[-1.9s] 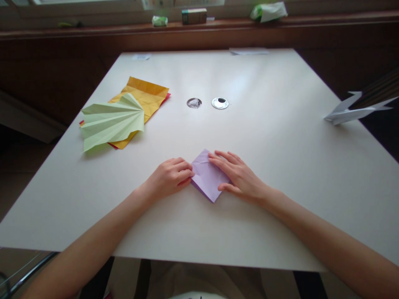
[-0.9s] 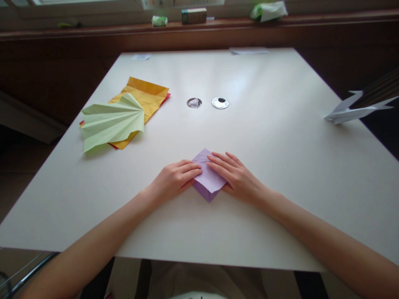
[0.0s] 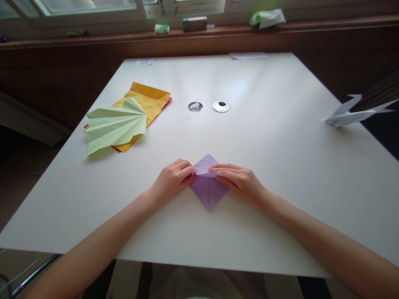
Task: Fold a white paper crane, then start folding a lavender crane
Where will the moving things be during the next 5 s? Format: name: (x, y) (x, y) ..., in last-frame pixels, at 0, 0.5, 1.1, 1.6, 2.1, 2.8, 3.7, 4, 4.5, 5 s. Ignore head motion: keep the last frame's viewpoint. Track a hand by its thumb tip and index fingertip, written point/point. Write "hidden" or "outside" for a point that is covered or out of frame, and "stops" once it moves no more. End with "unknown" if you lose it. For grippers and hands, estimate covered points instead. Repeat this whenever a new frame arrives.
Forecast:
lavender origami paper: (208, 182) (210, 181) (205, 176) (203, 171) (207, 166) (217, 153) (215, 153) (214, 153) (215, 155) (221, 160)
left hand: (196, 176)/(196, 176) (188, 172)/(189, 174) (189, 166)/(189, 169) (184, 162)/(188, 155) (205, 183)/(211, 172) (212, 160)/(219, 146) (212, 164)/(217, 144) (214, 164)/(223, 154) (214, 168)/(222, 163) (218, 176)/(227, 168)
right hand: (220, 177)/(210, 177) (222, 174)/(213, 174) (222, 176)/(215, 172) (223, 169)/(222, 172) (226, 168)/(223, 171) (234, 138)/(230, 140) (234, 153)/(229, 157) (238, 152)/(232, 156) (237, 152)/(230, 157) (240, 155)/(233, 161)

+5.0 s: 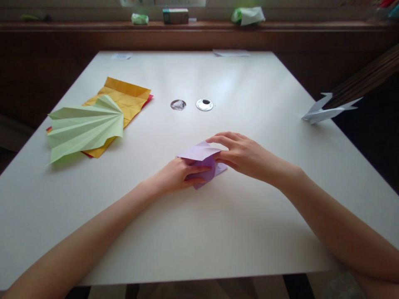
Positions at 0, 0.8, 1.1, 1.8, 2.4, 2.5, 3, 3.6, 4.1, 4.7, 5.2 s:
lavender origami paper: (204, 162) (205, 165) (206, 164) (207, 171) (208, 170) (207, 170) (210, 170) (208, 170) (208, 171) (208, 170) (205, 168)
left hand: (201, 179)/(211, 170) (203, 181)/(206, 182) (200, 181)/(206, 179) (203, 193)/(209, 188) (201, 192)/(208, 187) (201, 193)/(209, 186) (201, 193)/(208, 186) (201, 192)/(208, 186) (200, 193)/(209, 186) (202, 191)/(208, 184) (202, 190)/(208, 181)
right hand: (223, 156)/(216, 162) (215, 162)/(205, 163) (216, 160)/(206, 164) (216, 165)/(208, 168) (220, 166)/(212, 168) (221, 168)/(212, 169) (231, 161)/(219, 167) (221, 160)/(214, 160) (228, 170)/(223, 177) (228, 170)/(220, 178) (222, 171)/(216, 176)

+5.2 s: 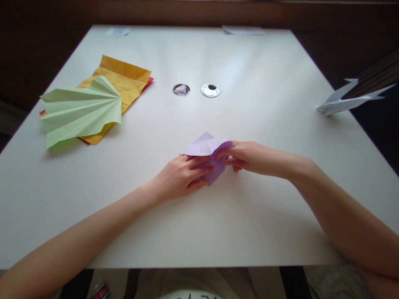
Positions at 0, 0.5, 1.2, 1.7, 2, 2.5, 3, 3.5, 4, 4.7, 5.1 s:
lavender origami paper: (209, 158) (209, 157) (209, 156) (205, 169) stops
left hand: (205, 180)/(211, 171) (204, 185)/(214, 174) (204, 184)/(215, 171) (201, 204)/(214, 189) (201, 205)/(214, 189) (201, 206)/(215, 193) (199, 209)/(212, 196) (199, 211)/(210, 199) (198, 210)/(210, 199) (197, 211)/(207, 206) (198, 216)/(213, 198)
right hand: (227, 161)/(221, 166) (220, 158)/(217, 164) (218, 156)/(216, 158) (219, 172)/(215, 177) (218, 171)/(215, 176) (216, 170)/(213, 172) (217, 169)/(212, 173) stops

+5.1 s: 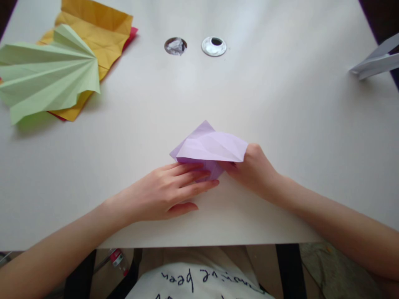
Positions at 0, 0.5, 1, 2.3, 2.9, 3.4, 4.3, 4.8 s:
lavender origami paper: (208, 152) (207, 152) (207, 152) (207, 150) (207, 152) (207, 152) (198, 145) (200, 145)
left hand: (197, 203)/(214, 185) (198, 202)/(211, 186) (197, 202)/(211, 186) (209, 208)/(215, 180) (202, 221)/(210, 195) (208, 217)/(213, 181) (206, 195)/(208, 170) (205, 194)/(206, 172)
right hand: (222, 153)/(214, 156) (221, 153)/(212, 156) (221, 153)/(213, 156) (221, 153)/(214, 156) (222, 153)/(215, 155) (220, 152)/(215, 155) (231, 165)/(217, 166) (237, 157)/(221, 155)

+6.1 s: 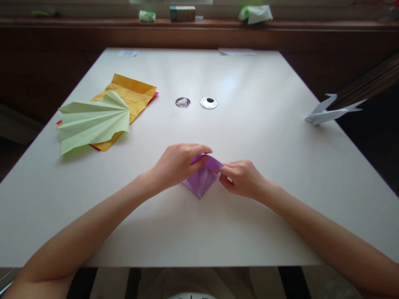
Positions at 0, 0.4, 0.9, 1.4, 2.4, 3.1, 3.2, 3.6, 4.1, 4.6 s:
lavender origami paper: (201, 175) (204, 182) (204, 182) (205, 185) (202, 188) (202, 188) (202, 187) (201, 186) stops
left hand: (205, 159)/(212, 154) (203, 171)/(222, 169) (204, 168)/(209, 165) (213, 159)/(216, 156) (218, 156)/(222, 155) (222, 158)/(218, 151) (222, 158)/(216, 150) (220, 153)/(212, 143) (222, 151)/(222, 149) (221, 147)/(222, 152)
right hand: (225, 173)/(217, 176) (223, 176)/(217, 177) (224, 177)/(220, 181) (225, 180)/(217, 181) (219, 174)/(215, 180) (218, 172)/(215, 179) (217, 172)/(215, 179) (216, 175)/(216, 181) (216, 178)/(215, 182) (215, 179)/(216, 183)

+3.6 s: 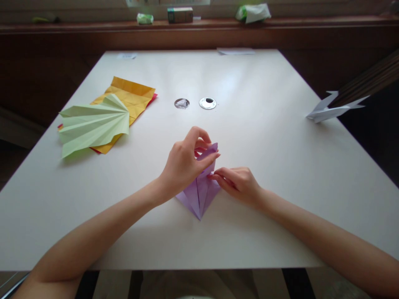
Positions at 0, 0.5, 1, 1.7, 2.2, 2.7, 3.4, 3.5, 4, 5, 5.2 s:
lavender origami paper: (200, 188) (199, 187) (199, 187) (198, 185) (196, 176) (197, 184) (200, 188) (200, 189) (196, 189) (193, 202) (193, 203)
left hand: (218, 154)/(211, 144) (220, 152)/(221, 150) (220, 148)/(221, 153) (221, 147)/(218, 148) (206, 130)/(204, 136) (207, 129)/(204, 139) (215, 143)/(214, 139) (214, 141)/(211, 141) (211, 135)/(208, 142) (199, 117)/(202, 135) (199, 116)/(203, 135)
right hand: (216, 176)/(216, 183) (215, 179)/(215, 183) (215, 180)/(215, 184) (220, 171)/(219, 173) (206, 151)/(206, 156) (206, 154)/(206, 160) (208, 154)/(207, 161) (206, 156)/(207, 163) (203, 161)/(206, 169) (201, 169)/(204, 178) (201, 169)/(205, 178)

